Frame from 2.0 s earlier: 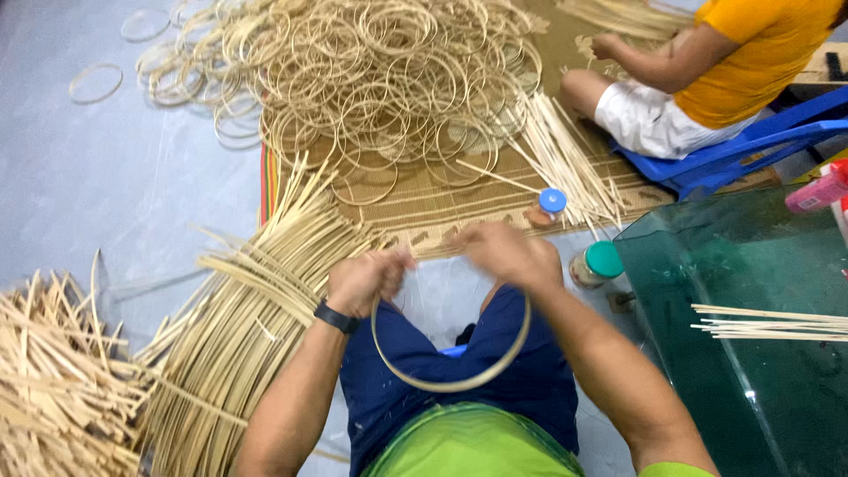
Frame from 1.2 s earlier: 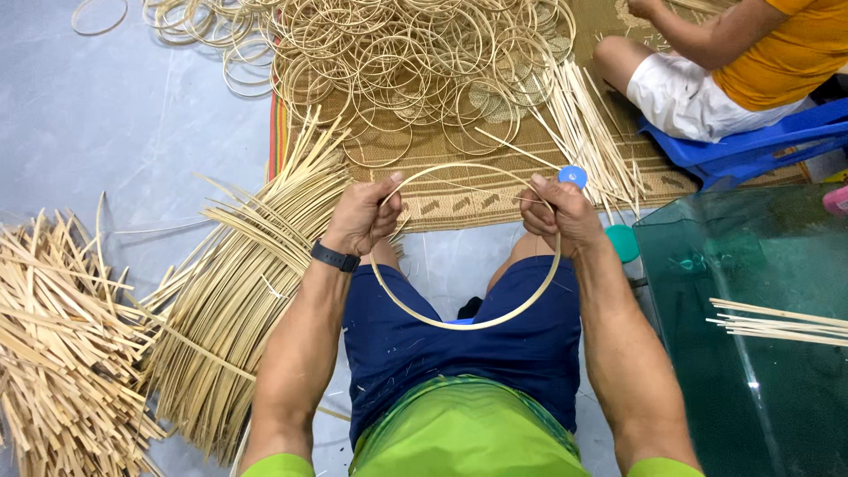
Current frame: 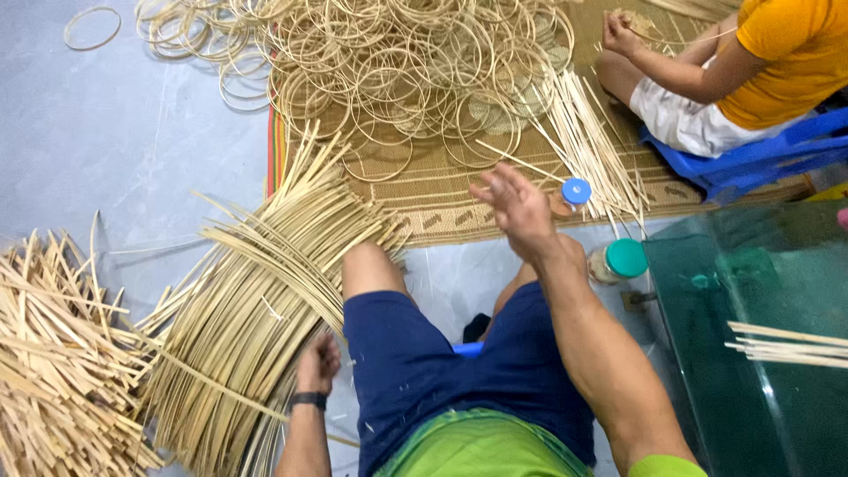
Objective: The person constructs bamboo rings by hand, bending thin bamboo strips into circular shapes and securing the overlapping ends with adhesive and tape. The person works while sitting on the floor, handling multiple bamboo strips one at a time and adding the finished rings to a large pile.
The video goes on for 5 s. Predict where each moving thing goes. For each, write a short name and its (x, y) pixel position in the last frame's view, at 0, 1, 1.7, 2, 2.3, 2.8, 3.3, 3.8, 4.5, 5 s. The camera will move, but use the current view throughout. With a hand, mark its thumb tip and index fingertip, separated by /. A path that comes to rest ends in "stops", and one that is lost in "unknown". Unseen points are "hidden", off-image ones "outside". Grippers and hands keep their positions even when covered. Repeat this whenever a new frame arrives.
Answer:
flat bamboo hoop strip: hidden (272, 298) (463, 298) (472, 324) (556, 325) (499, 361) (481, 370) (465, 368) (458, 371) (456, 372)
thin binding strip: hidden (523, 288) (705, 251) (816, 304) (765, 315) (672, 334) (570, 356) (499, 386) (515, 374) (527, 323)
left hand: (324, 330)/(335, 330) (336, 331)/(342, 335) (374, 338)/(371, 328) (359, 350)/(359, 345) (283, 365)/(282, 366) (260, 281)/(266, 268) (408, 292)/(398, 308) (411, 282)/(414, 297) (469, 343)/(468, 351) (459, 342)/(462, 357)
right hand: (495, 182)/(488, 170) (538, 292)/(544, 290) (667, 220)/(628, 193) (764, 242)/(765, 231) outside (705, 240)/(720, 223) (575, 316)/(551, 299) (525, 328)/(486, 328) (493, 358)/(494, 338) (486, 359)/(488, 335)

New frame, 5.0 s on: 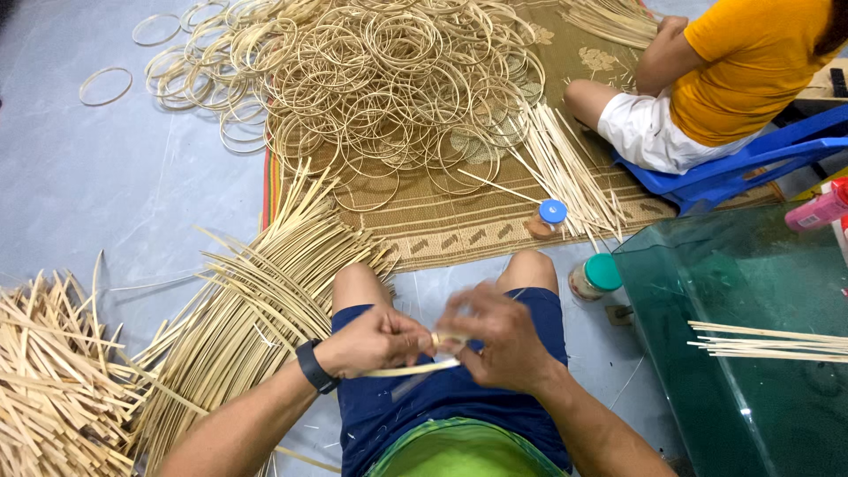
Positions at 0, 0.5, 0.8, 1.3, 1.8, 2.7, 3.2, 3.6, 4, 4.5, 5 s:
flat bamboo hoop strip: (417, 366) (444, 187) (455, 192) (458, 198) (512, 261) (456, 203) (505, 259) (438, 253) (474, 262) (460, 276) (458, 241)
thin binding strip: (477, 316) (485, 272) (476, 268) (466, 264) (463, 265) (457, 267) (459, 283) (460, 296) (462, 308) (465, 314) (467, 321)
left hand: (425, 344)/(429, 358) (414, 256)/(429, 247) (422, 259)/(438, 251) (425, 260)/(442, 250) (470, 299)/(478, 307) (426, 267)/(439, 260) (461, 294)/(471, 297) (450, 292)/(453, 284) (437, 290)/(444, 298) (445, 301)/(453, 298) (432, 286)/(441, 293)
right hand: (437, 346)/(438, 324) (521, 280)/(522, 277) (502, 277)/(505, 270) (479, 268)/(482, 267) (459, 249)/(465, 253) (469, 271)/(474, 271) (454, 262)/(457, 262) (468, 278)/(474, 268) (479, 322)/(484, 330) (473, 287)/(460, 293) (485, 328)/(474, 330)

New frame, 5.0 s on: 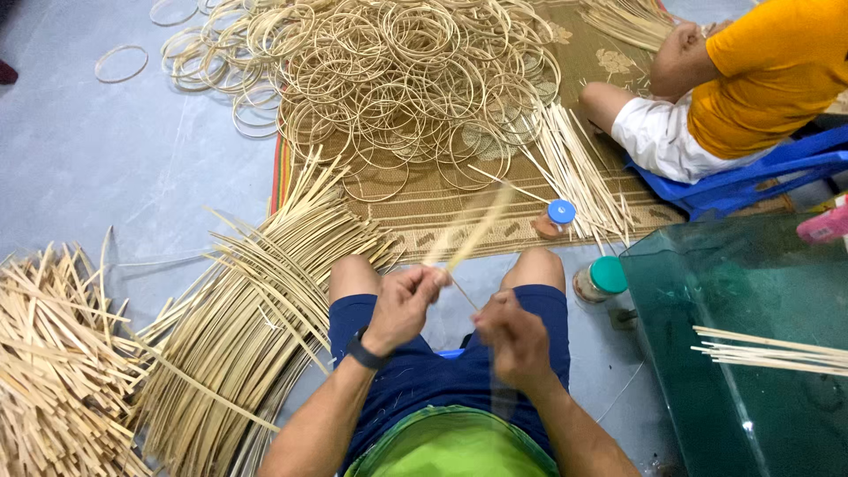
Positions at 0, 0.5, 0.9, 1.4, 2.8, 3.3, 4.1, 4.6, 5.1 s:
flat bamboo hoop strip: (470, 232) (457, 275) (465, 228) (461, 279) (510, 285) (504, 287) (418, 345) (415, 348) (414, 369)
thin binding strip: (477, 311) (467, 328) (458, 341) hidden hidden hidden hidden hidden hidden
left hand: (442, 275)/(450, 283) (446, 303)/(455, 298) (435, 275)/(444, 280) (448, 307)/(455, 306) (461, 284)/(462, 275) (431, 296)/(437, 294) (443, 291)/(446, 294) (448, 300)/(450, 295) (443, 290)/(437, 312)
right hand: (495, 320)/(483, 321) (465, 281)/(455, 283) (460, 324)/(458, 322) (463, 303)/(456, 305) (477, 277)/(463, 271) (447, 291)/(444, 290) (463, 297)/(458, 290) (453, 301)/(454, 297) (455, 298)/(461, 299)

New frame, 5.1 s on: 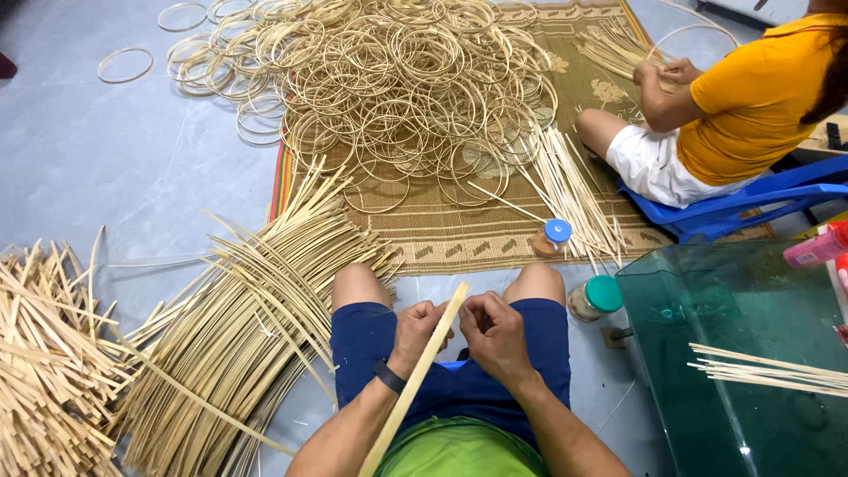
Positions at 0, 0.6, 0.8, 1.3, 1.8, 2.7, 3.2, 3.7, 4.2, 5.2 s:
flat bamboo hoop strip: (415, 380) (424, 273) (469, 325) (458, 320) (482, 306) (469, 351) (472, 353) (461, 255) (465, 286) (472, 263)
thin binding strip: hidden hidden (478, 352) (463, 385) hidden hidden hidden hidden hidden hidden
left hand: (445, 304)/(438, 325) (381, 257)/(380, 255) (441, 294)/(442, 288) (438, 291)/(442, 281) (426, 270)/(427, 272) (435, 261)/(425, 300) (422, 238)/(425, 296) (381, 217)/(390, 237) (411, 222)/(411, 245) (379, 236)/(407, 260)
right hand: (458, 310)/(464, 312) (570, 292)/(544, 292) (468, 294)/(454, 316) (446, 323)/(458, 345) (443, 254)/(440, 253) (438, 302)/(459, 282) (433, 290)/(457, 286) (554, 243)/(521, 252) (541, 226)/(527, 252) (560, 228)/(540, 244)

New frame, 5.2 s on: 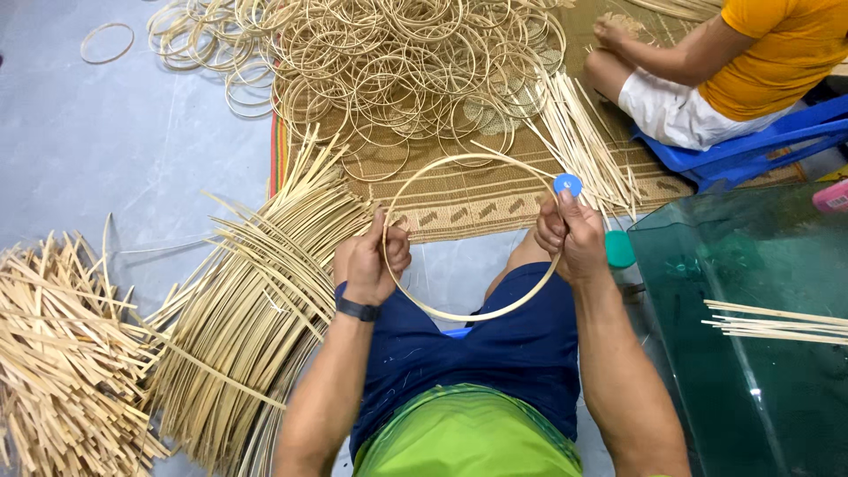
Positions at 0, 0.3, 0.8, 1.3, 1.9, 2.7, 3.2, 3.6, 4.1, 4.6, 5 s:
flat bamboo hoop strip: (473, 237) (473, 257) (475, 266) (462, 195) (465, 242) hidden hidden hidden hidden hidden hidden
flat bamboo hoop strip: hidden hidden hidden hidden hidden hidden (267, 299) (387, 277) (502, 291) (444, 331) (442, 336)
left hand: (374, 216)/(405, 239) (380, 218)/(384, 254) (398, 203)/(416, 222) (364, 188)/(377, 217) (399, 170)/(399, 196) (330, 308)/(325, 315) (306, 313)/(310, 325) (340, 312)/(340, 310) (274, 354)/(274, 357) (264, 260)/(271, 256) (413, 257)/(400, 270)
right hand: (565, 193)/(544, 212) (565, 200)/(540, 217) (541, 188)/(524, 216) (572, 188)/(536, 205) (554, 176)/(545, 207) (487, 230)/(489, 231) (517, 259)/(518, 256) (530, 218)/(516, 202) (763, 235)/(787, 235) (576, 224)/(582, 227) (498, 268)/(470, 263)

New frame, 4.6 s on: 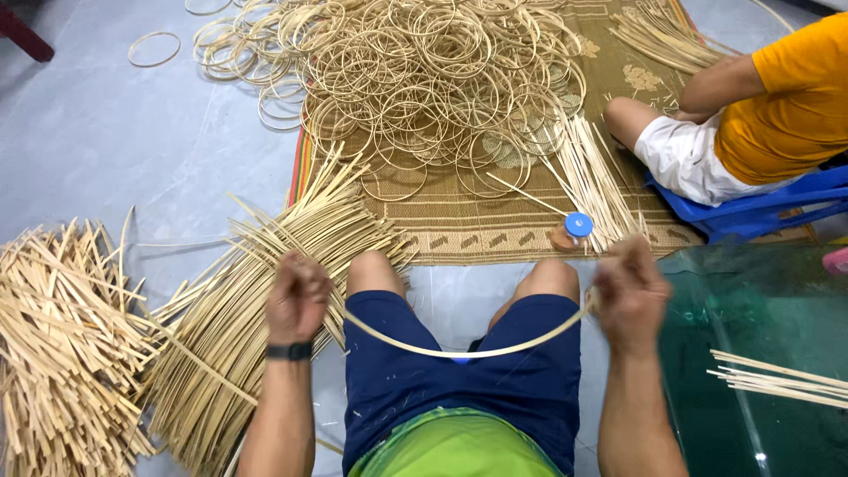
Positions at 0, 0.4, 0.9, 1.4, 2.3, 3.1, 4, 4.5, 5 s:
flat bamboo hoop strip: (461, 354) (458, 359) (452, 333) (447, 349) (523, 256) (537, 276) (448, 279) (475, 254) (472, 257)
thin binding strip: hidden hidden hidden hidden hidden hidden hidden (627, 355) (610, 360)
left hand: (291, 262)/(299, 258) (435, 276)/(421, 287) (460, 289)/(453, 304) (467, 331)/(467, 339) (477, 293)/(486, 297) (492, 294)/(495, 300) (414, 291)/(424, 293) (448, 304)/(455, 304) (452, 304)/(459, 304)
right hand: (604, 261)/(610, 264) (522, 296)/(496, 288) (491, 311)/(456, 306) (475, 337)/(472, 326) (577, 273)/(545, 274) (561, 293)/(553, 303) (632, 343)/(620, 331) (464, 305)/(467, 301) (467, 309)/(467, 309)

